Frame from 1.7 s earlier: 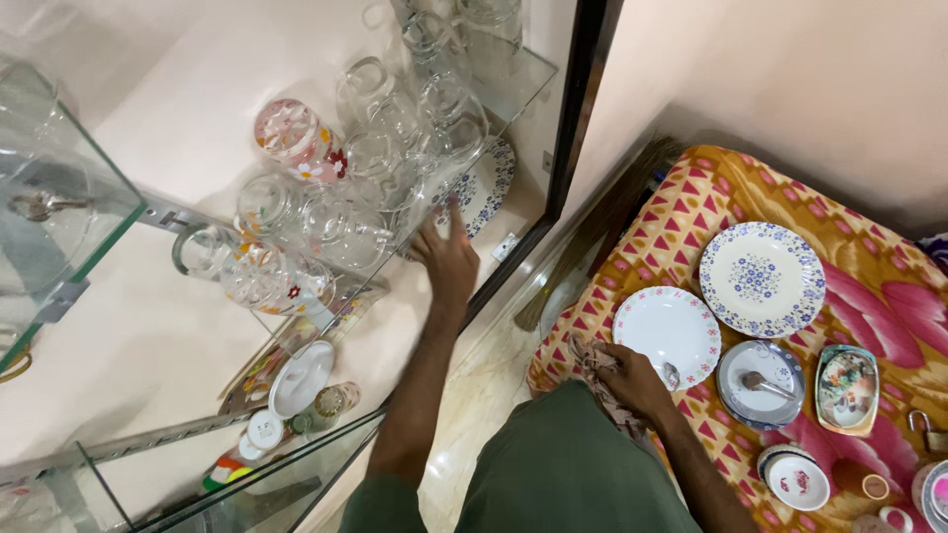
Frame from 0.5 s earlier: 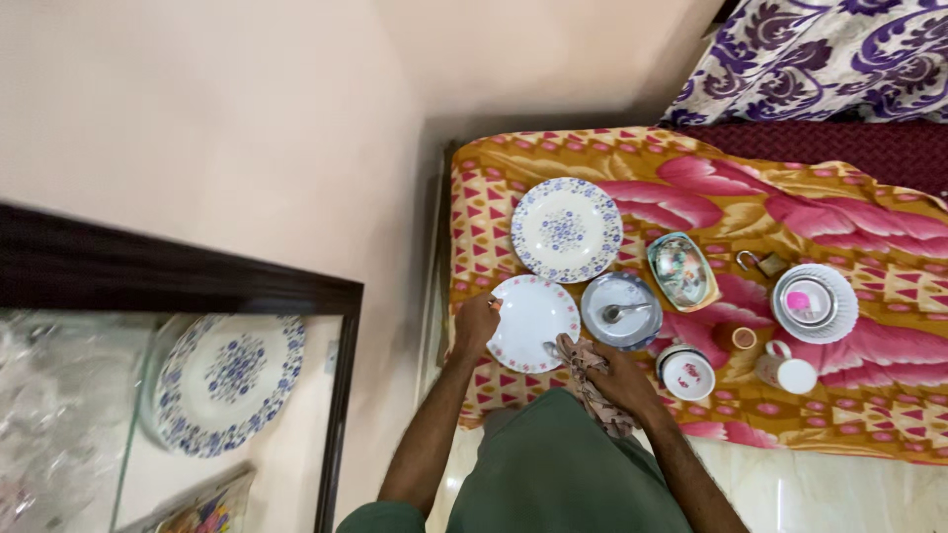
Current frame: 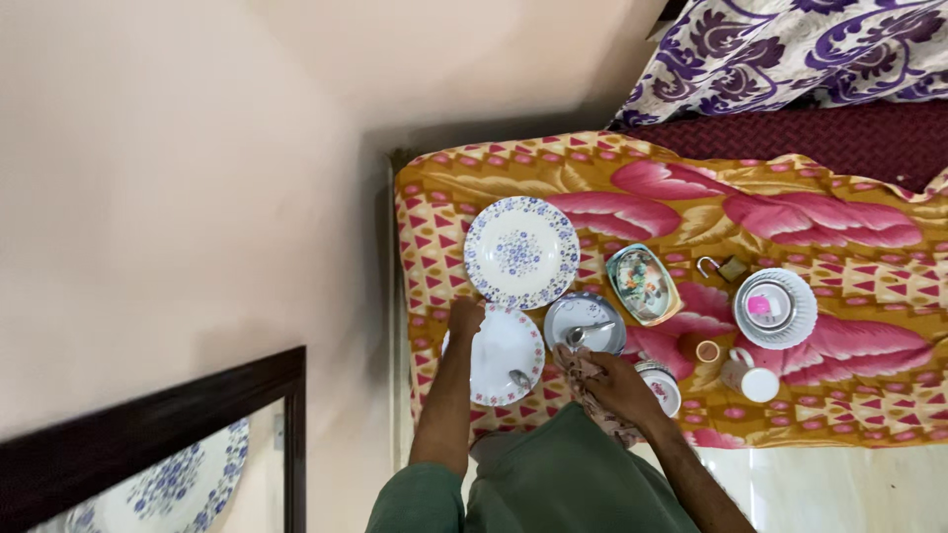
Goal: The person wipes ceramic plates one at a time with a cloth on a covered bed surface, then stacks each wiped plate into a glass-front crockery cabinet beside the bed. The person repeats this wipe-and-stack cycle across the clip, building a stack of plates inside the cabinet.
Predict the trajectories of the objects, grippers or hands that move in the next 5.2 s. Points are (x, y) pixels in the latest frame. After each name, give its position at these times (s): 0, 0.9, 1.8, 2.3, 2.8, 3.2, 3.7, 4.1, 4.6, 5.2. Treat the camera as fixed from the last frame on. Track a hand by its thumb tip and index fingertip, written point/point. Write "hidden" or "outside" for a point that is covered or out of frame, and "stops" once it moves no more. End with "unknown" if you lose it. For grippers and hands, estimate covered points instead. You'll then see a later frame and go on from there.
pinkish-brown patterned cloth: (590, 391) (558, 349) (609, 381) (594, 304) (561, 348) (447, 421) (437, 389) (446, 469) (361, 457) (496, 408)
white plate with blue flowers: (521, 252) (517, 258) (503, 258) (526, 296) (508, 350) (479, 371) (463, 449) (381, 456) (431, 450) outside
left hand: (484, 298)/(479, 305) (482, 277)/(464, 277) (441, 256)/(438, 256) (447, 314)/(448, 306) (425, 369)/(439, 362) (391, 388)/(415, 398) (374, 454)/(406, 464) (300, 501)/(347, 473) (339, 472)/(379, 469) outside
right hand: (585, 382)/(589, 356) (561, 350)/(562, 334) (609, 358)/(613, 341) (587, 322)/(598, 291) (556, 365)/(537, 324) (452, 453)/(438, 421) (414, 401)/(415, 363) (452, 490)/(438, 461) (377, 496)/(358, 451) (489, 405)/(482, 389)

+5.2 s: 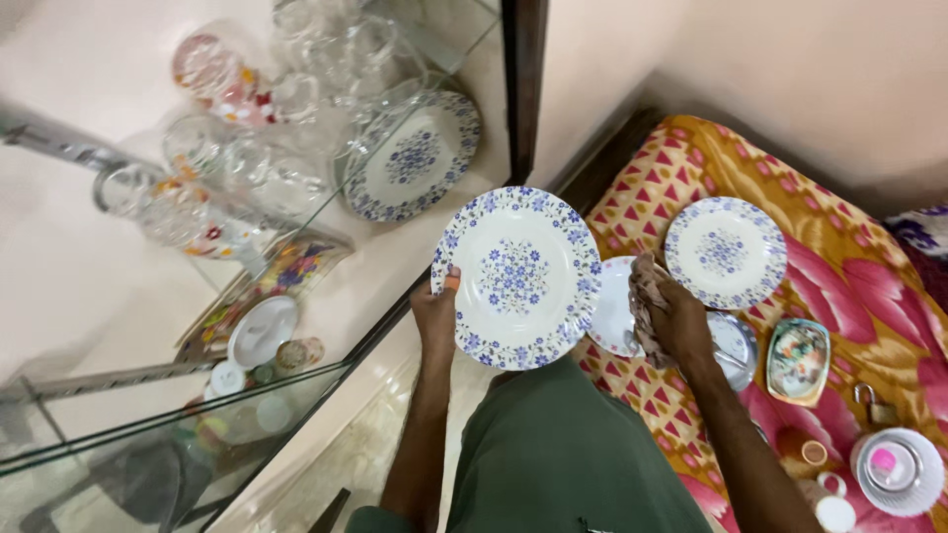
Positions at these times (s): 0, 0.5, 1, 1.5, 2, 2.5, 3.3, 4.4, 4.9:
pinkish-brown patterned cloth: (647, 305) (557, 335) (550, 336) (540, 335) (541, 335) (551, 333) (636, 342) (716, 366) (727, 374)
white plate with blue flowers: (515, 277) (437, 187) (446, 168) (435, 159) (431, 158) (426, 154) (413, 162) stops
left hand: (454, 269)/(462, 275) (404, 215)/(400, 193) (409, 196)/(414, 171) (394, 172)/(395, 131) (392, 168)/(396, 132) (405, 162)/(392, 134) (689, 387)/(722, 370) (932, 380)/outside (660, 276)/(660, 271)
right hand: (646, 298)/(649, 284) (552, 329)/(555, 312) (546, 332)/(552, 316) (538, 330)/(543, 316) (537, 326)/(545, 314) (546, 325)/(556, 315) (630, 346)/(647, 346) (726, 351)/(742, 351) (735, 357)/(748, 362)

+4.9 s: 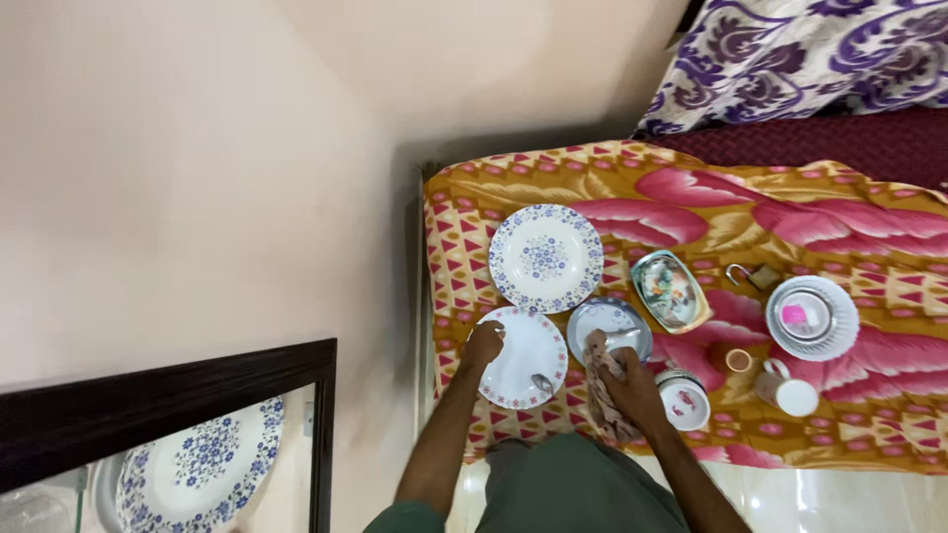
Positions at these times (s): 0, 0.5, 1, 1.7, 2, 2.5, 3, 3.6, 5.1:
pinkish-brown patterned cloth: (604, 385) (595, 368) (600, 366) (618, 384) (629, 373) (511, 369) (479, 374) (436, 383) (476, 477)
white plate with blue flowers: (545, 258) (545, 258) (533, 256) (519, 284) (524, 316) (508, 348) (522, 394) (471, 405) (223, 462)
left hand: (505, 326)/(503, 318) (508, 283)/(493, 283) (492, 281)/(484, 287) (468, 284)/(465, 287) (464, 326)/(463, 318) (437, 391)/(443, 378) (441, 424)/(448, 417) (395, 448)/(402, 443) (201, 526)/(170, 519)
right hand: (598, 368)/(613, 357) (588, 352)/(603, 344) (594, 349)/(606, 345) (620, 364)/(627, 358) (634, 354)/(642, 336) (510, 407)/(519, 349) (456, 390)/(463, 341) (419, 403)/(420, 349) (463, 476)/(450, 450)

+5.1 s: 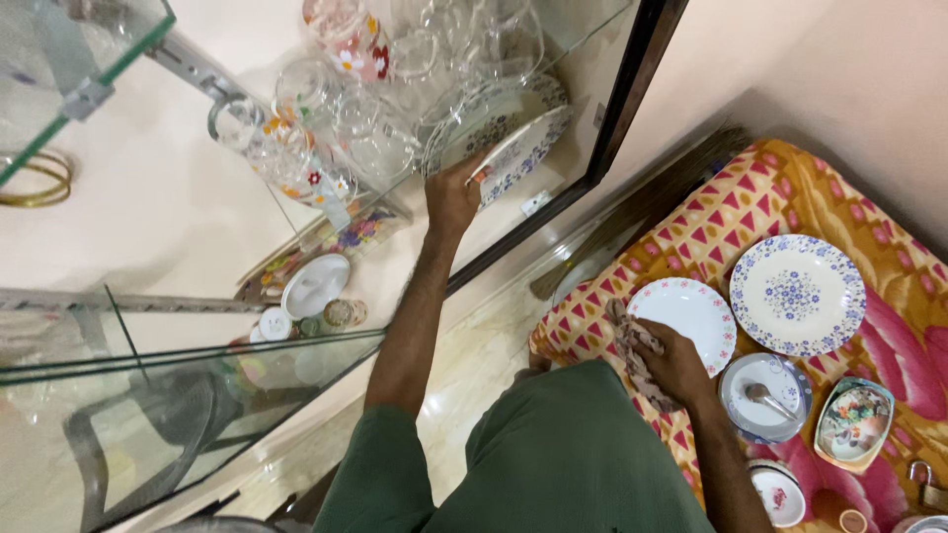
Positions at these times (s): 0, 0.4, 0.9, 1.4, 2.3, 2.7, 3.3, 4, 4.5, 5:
pinkish-brown patterned cloth: (637, 352) (624, 351) (616, 355) (618, 365) (749, 431) (787, 435) (787, 445) (935, 340) (824, 323) (635, 315)
white plate with blue flowers: (518, 154) (516, 143) (507, 145) (501, 140) stops
white plate with blue flowers: (797, 295) (797, 295) (797, 295) (797, 295) (797, 295) (797, 295) (779, 276) (808, 346) (737, 282) (647, 285)
left hand: (482, 171)/(488, 144) (485, 149)/(483, 130) (472, 148)/(476, 107) (486, 155)/(495, 111) (691, 286)/(697, 283) (721, 288)/(715, 287) (732, 259)/(718, 255) (748, 284)/(729, 295) (656, 242)/(653, 249) (572, 264)/(573, 272)
right hand: (632, 341)/(635, 319) (621, 341)/(625, 325) (608, 342)/(614, 325) (613, 351)/(619, 333) (756, 415)/(768, 402) (789, 425)/(802, 412) (791, 433)/(798, 421) (902, 336)/outside (804, 338)/(822, 310) (645, 355)/(630, 324)

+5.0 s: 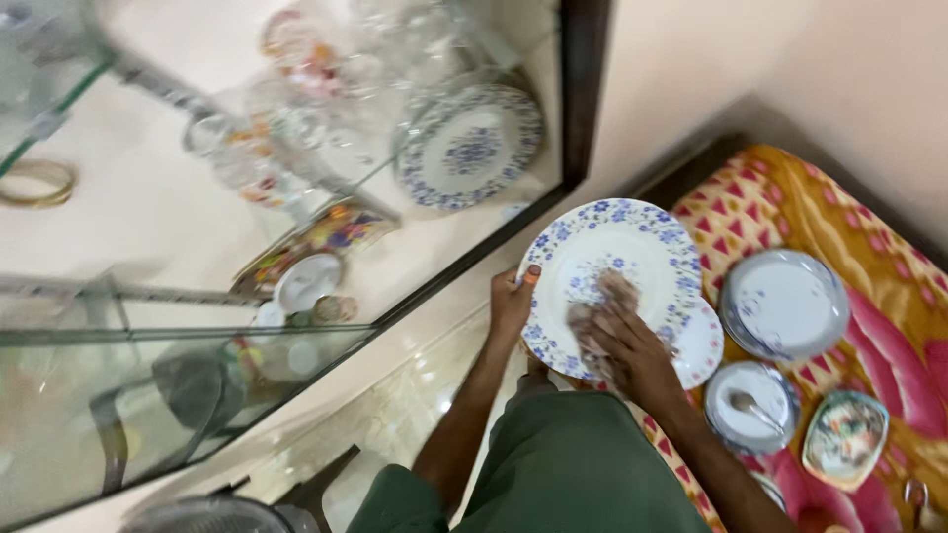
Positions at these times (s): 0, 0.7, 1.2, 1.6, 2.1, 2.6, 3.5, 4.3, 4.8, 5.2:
pinkish-brown patterned cloth: (598, 318) (561, 333) (556, 333) (546, 329) (553, 328) (636, 354) (704, 481) (718, 480) (823, 356) (710, 355)
white plate with blue flowers: (610, 289) (475, 158) (492, 148) (487, 146) (478, 142) (457, 141) stops
grey-rimmed plate with blue swirls: (785, 303) (785, 303) (785, 303) (785, 303) (785, 303) (785, 303) (785, 303) (755, 282) (734, 343) (704, 315)
left hand: (537, 266)/(542, 274) (445, 172)/(446, 151) (462, 153)/(465, 134) (466, 146)/(461, 115) (472, 142)/(454, 108) (591, 247)/(614, 225) (702, 296)/(684, 290) (692, 267)/(684, 269) (664, 289)/(659, 289) (613, 265)/(615, 275)
right hand: (607, 357)/(592, 327) (559, 326)/(556, 301) (558, 326)/(559, 303) (540, 317)/(542, 296) (550, 317)/(554, 298) (649, 346)/(656, 325) (730, 474)/(718, 471) (739, 466)/(730, 464) (794, 353)/(834, 341) (687, 374)/(692, 352)

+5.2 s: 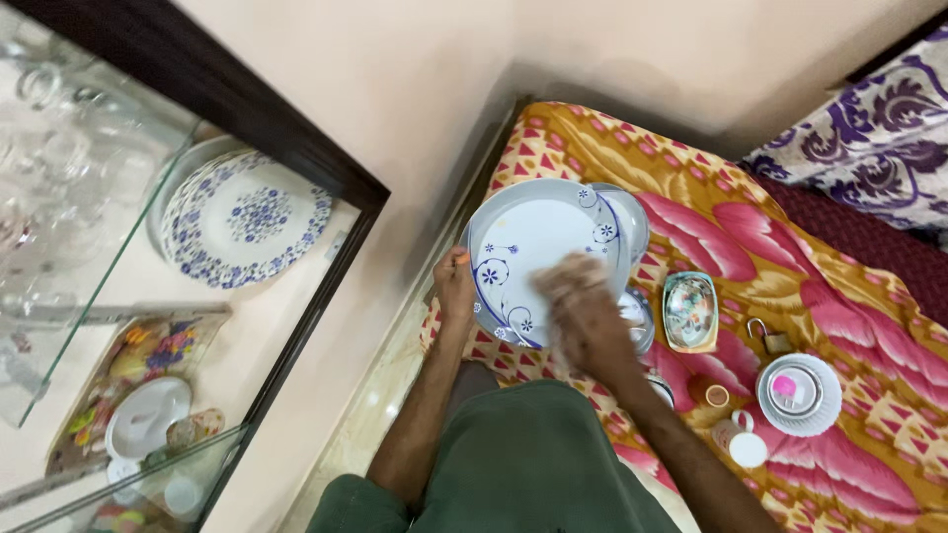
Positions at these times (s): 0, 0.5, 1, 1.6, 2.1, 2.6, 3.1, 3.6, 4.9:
pinkish-brown patterned cloth: (570, 293) (463, 317) (487, 311) (446, 336) (446, 342) (450, 340) (463, 333) (482, 330) (596, 354)
grey-rimmed plate with blue swirls: (545, 264) (481, 282) (268, 308) (240, 239) (248, 232) (251, 230) (245, 227) (238, 232) hidden
left hand: (466, 252)/(476, 258) (411, 271)/(432, 280) (277, 302)/(270, 297) (279, 237)/(264, 224) (273, 224)/(250, 198) (273, 230)/(242, 201) (263, 238)/(234, 203) (277, 245)/(243, 218) (553, 240)/(538, 229)
right hand: (561, 319)/(557, 298) (476, 362)/(460, 345) (489, 330)/(473, 307) (437, 341)/(428, 324) (438, 344)/(428, 324) (441, 344)/(433, 321) (455, 338)/(447, 315) (473, 334)/(464, 311) (581, 367)/(587, 347)

